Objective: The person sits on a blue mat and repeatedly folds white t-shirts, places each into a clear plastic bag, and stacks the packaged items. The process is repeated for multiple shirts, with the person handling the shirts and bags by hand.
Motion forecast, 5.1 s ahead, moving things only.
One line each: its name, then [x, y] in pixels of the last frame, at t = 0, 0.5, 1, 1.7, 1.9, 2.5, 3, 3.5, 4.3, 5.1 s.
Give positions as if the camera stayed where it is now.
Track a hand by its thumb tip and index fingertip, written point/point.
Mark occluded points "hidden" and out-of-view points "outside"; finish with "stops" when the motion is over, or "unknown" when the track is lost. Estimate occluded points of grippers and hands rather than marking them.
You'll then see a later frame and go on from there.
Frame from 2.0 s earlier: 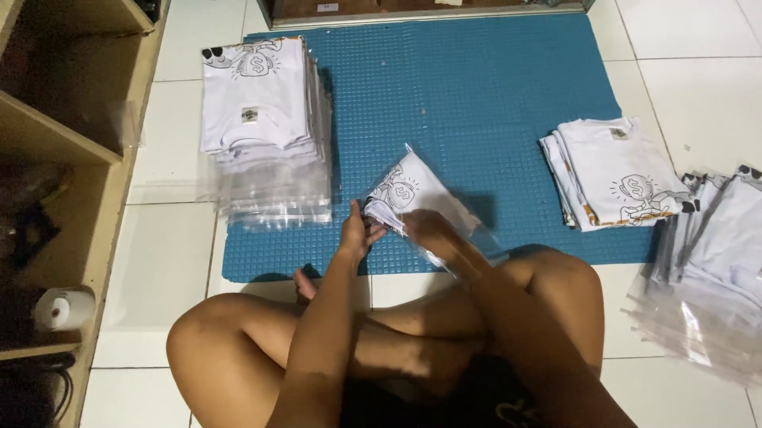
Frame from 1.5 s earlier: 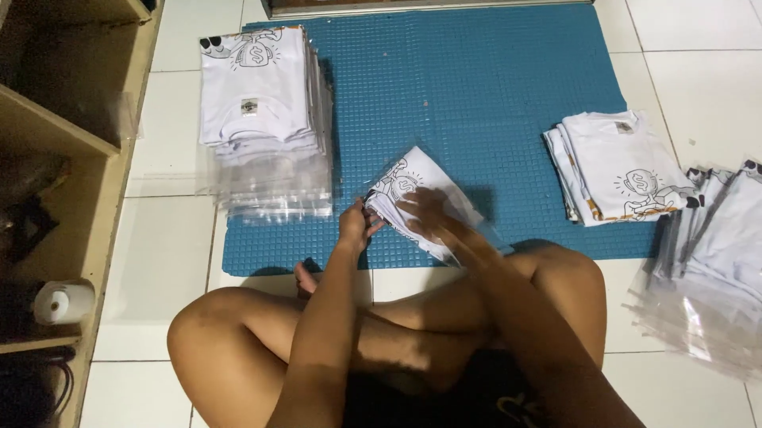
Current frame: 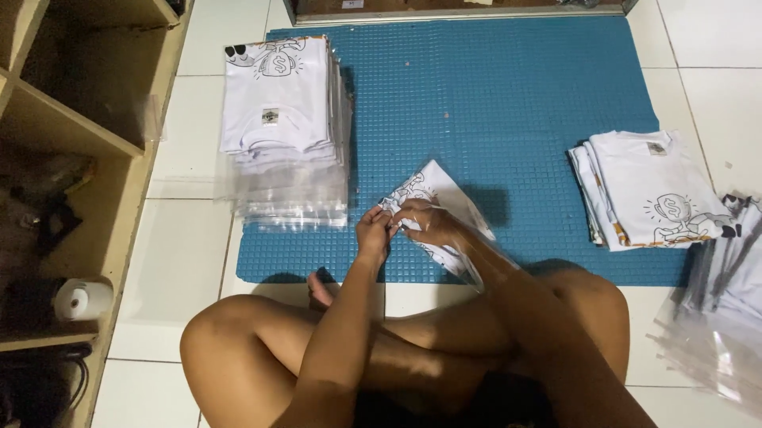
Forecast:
folded white printed t-shirt: [438, 218] [442, 217] [441, 216] [436, 215] [435, 216] [432, 217] [434, 218] [430, 219] stops
clear plastic bag: [444, 225] [447, 224] [446, 223] [440, 222] [440, 222] [441, 223] [441, 223] [438, 230] [427, 233] [426, 237]
left hand: [390, 212]/[381, 206] [390, 215]/[379, 206] [386, 211]/[381, 204] [396, 216]/[387, 202] [398, 215]/[389, 205] [377, 209]/[377, 202] [383, 201]/[380, 192] [391, 203]/[377, 199] [405, 226]/[386, 221] [395, 227]/[383, 219]
right hand: [407, 234]/[394, 223] [411, 221]/[397, 196] [401, 217]/[384, 205] [398, 214]/[376, 200] [395, 216]/[376, 205] [395, 221]/[373, 204] [393, 223]/[374, 195] [411, 220]/[415, 187] [513, 278]/[498, 268] [460, 233]/[462, 236]

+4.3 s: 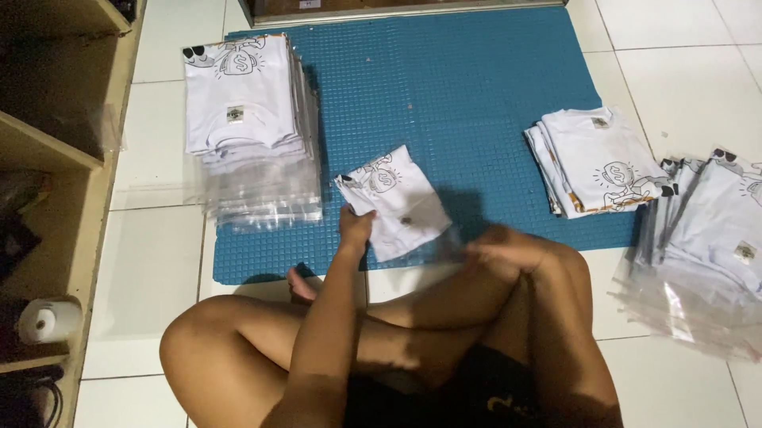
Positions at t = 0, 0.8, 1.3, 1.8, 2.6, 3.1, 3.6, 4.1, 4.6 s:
folded white printed t-shirt: [394, 202] [399, 201] [407, 207] [411, 215] [412, 216] [414, 219] [414, 224] [415, 213] [415, 211]
clear plastic bag: [401, 214] [401, 218] [407, 224] [412, 230] [413, 231] [416, 234] [416, 238] [416, 226] [417, 225]
left hand: [379, 208]/[361, 206] [370, 211]/[358, 206] [374, 207]/[367, 206] [375, 215]/[369, 214] [381, 206]/[366, 212] [386, 210]/[375, 214] [378, 186]/[365, 191] [372, 174]/[370, 182] [386, 170]/[376, 175]
right hand: [484, 245]/[470, 239] [433, 211]/[435, 214] [440, 201]/[445, 200] [438, 211]/[449, 211] [442, 206]/[450, 211] [442, 206]/[457, 205] [439, 184]/[446, 187] [438, 172]/[443, 167] [431, 168]/[439, 169]

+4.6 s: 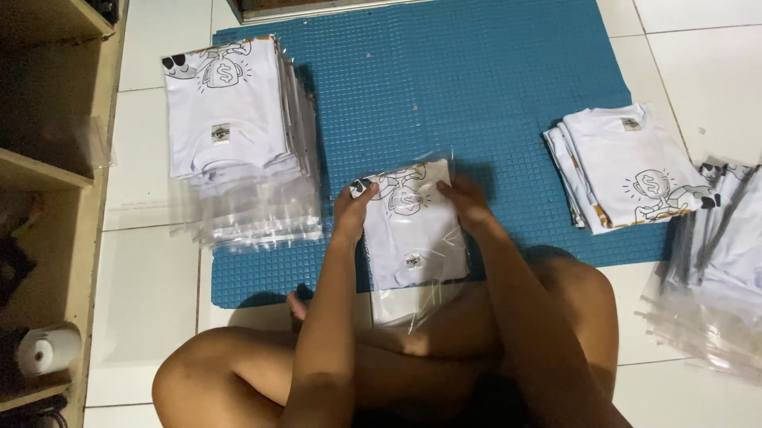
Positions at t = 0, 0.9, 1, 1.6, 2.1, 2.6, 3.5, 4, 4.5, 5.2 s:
folded white printed t-shirt: [412, 226] [410, 223] [411, 225] [402, 201] [409, 198] [462, 154] [422, 191] [411, 185] [412, 177] [417, 170]
clear plastic bag: [414, 240] [413, 239] [413, 239] [407, 215] [414, 213] [461, 172] [427, 204] [418, 202] [416, 195] [420, 190]
left hand: [379, 183]/[370, 187] [357, 181]/[364, 186] [358, 184]/[361, 192] [360, 187]/[351, 191] [374, 201]/[361, 196] [375, 178]/[369, 175] [417, 201]/[390, 197] [393, 197]/[379, 192] [395, 200]/[359, 184] [398, 224]/[382, 215]
right hand: [427, 180]/[438, 178] [448, 172]/[445, 179] [439, 184]/[442, 189] [439, 184]/[448, 190] [443, 193]/[448, 198] [471, 165]/[474, 150] [439, 198]/[461, 188] [443, 190]/[449, 186] [443, 191]/[450, 199] [451, 203]/[458, 212]

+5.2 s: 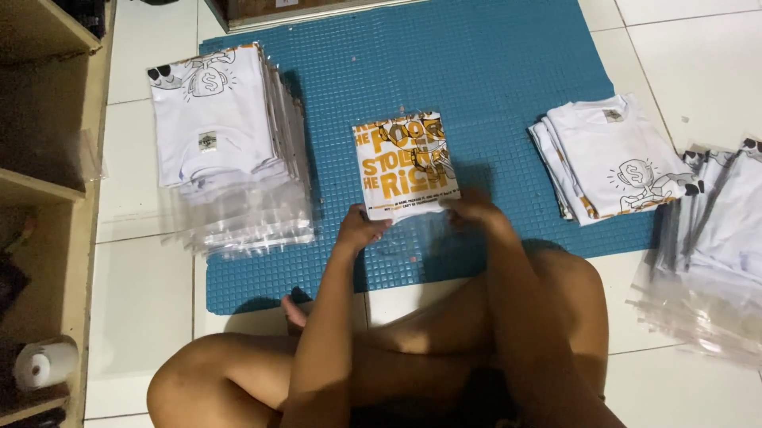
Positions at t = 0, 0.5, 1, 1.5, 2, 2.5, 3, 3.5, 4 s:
folded white printed t-shirt: [405, 166] [401, 155] [401, 155] [401, 159] [404, 160] [438, 110] [403, 171] [405, 175] [404, 179]
clear plastic bag: [408, 187] [406, 176] [406, 176] [408, 179] [410, 179] [440, 124] [410, 188] [412, 195] [410, 201]
left hand: [389, 220]/[373, 212] [377, 204]/[379, 216] [373, 199]/[379, 216] [381, 206]/[382, 216] [378, 207]/[380, 216] [377, 194]/[381, 198] [389, 205]/[370, 203] [379, 207]/[363, 202] [382, 205]/[364, 206]
right hand: [439, 197]/[447, 207] [443, 184]/[441, 202] [443, 180]/[443, 201] [443, 182]/[449, 194] [439, 177]/[443, 189] [454, 168]/[447, 153] [418, 202]/[420, 188] [442, 191]/[454, 187] [426, 189]/[453, 185]

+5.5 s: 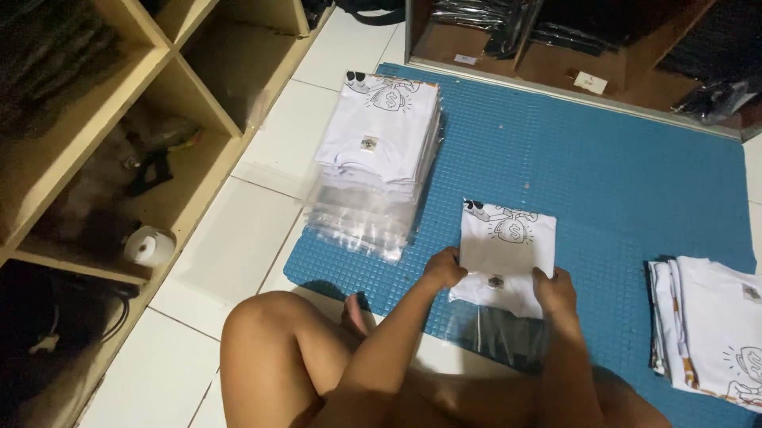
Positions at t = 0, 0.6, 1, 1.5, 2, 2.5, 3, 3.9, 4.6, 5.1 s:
folded white printed t-shirt: [504, 256] [497, 265] [483, 170] [378, 105] [392, 117] [385, 122] stops
clear plastic bag: [500, 278] [488, 287] [477, 197] [374, 127] [385, 141] [376, 143] stops
folded white printed t-shirt: [725, 329] [725, 329] [725, 329] [725, 329] [725, 329] [725, 329] [725, 329] [742, 328] [495, 264] [474, 275]
left hand: [468, 274]/[458, 258] [480, 263]/[463, 237] [458, 178]/[439, 143] [351, 95]/[344, 58] [356, 115]/[341, 84] [407, 133]/[392, 102] [440, 265]/[441, 236] [438, 288]/[437, 257] [430, 240]/[430, 248] [442, 266]/[431, 260]
right hand: [534, 268]/[552, 272] [515, 264]/[535, 271] [559, 255]/[537, 259] [542, 253]/[529, 261] [514, 263]/[516, 262] [533, 269]/[556, 252] [671, 323]/[738, 325] outside [546, 267]/[556, 251] [532, 293]/[538, 281]

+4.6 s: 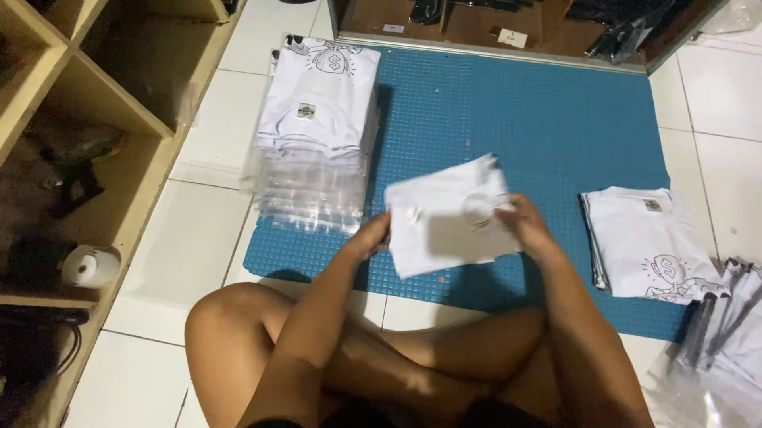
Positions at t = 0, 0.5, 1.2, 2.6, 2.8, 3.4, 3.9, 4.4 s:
folded white printed t-shirt: [452, 218] [435, 232] [441, 218] [441, 229] stops
left hand: [388, 205]/[391, 214] [403, 227]/[393, 225] [408, 252]/[398, 249] [403, 248]/[396, 254] [406, 239]/[392, 239] [363, 229]/[352, 244] [232, 266]/[220, 251] [219, 270]/[209, 260]
right hand: [497, 209]/[504, 195] [489, 237]/[493, 227] [475, 223]/[489, 202] [470, 275]/[494, 286] [466, 247]/[482, 267] [475, 244]/[484, 256] [469, 246]/[483, 253] [465, 245]/[481, 251]

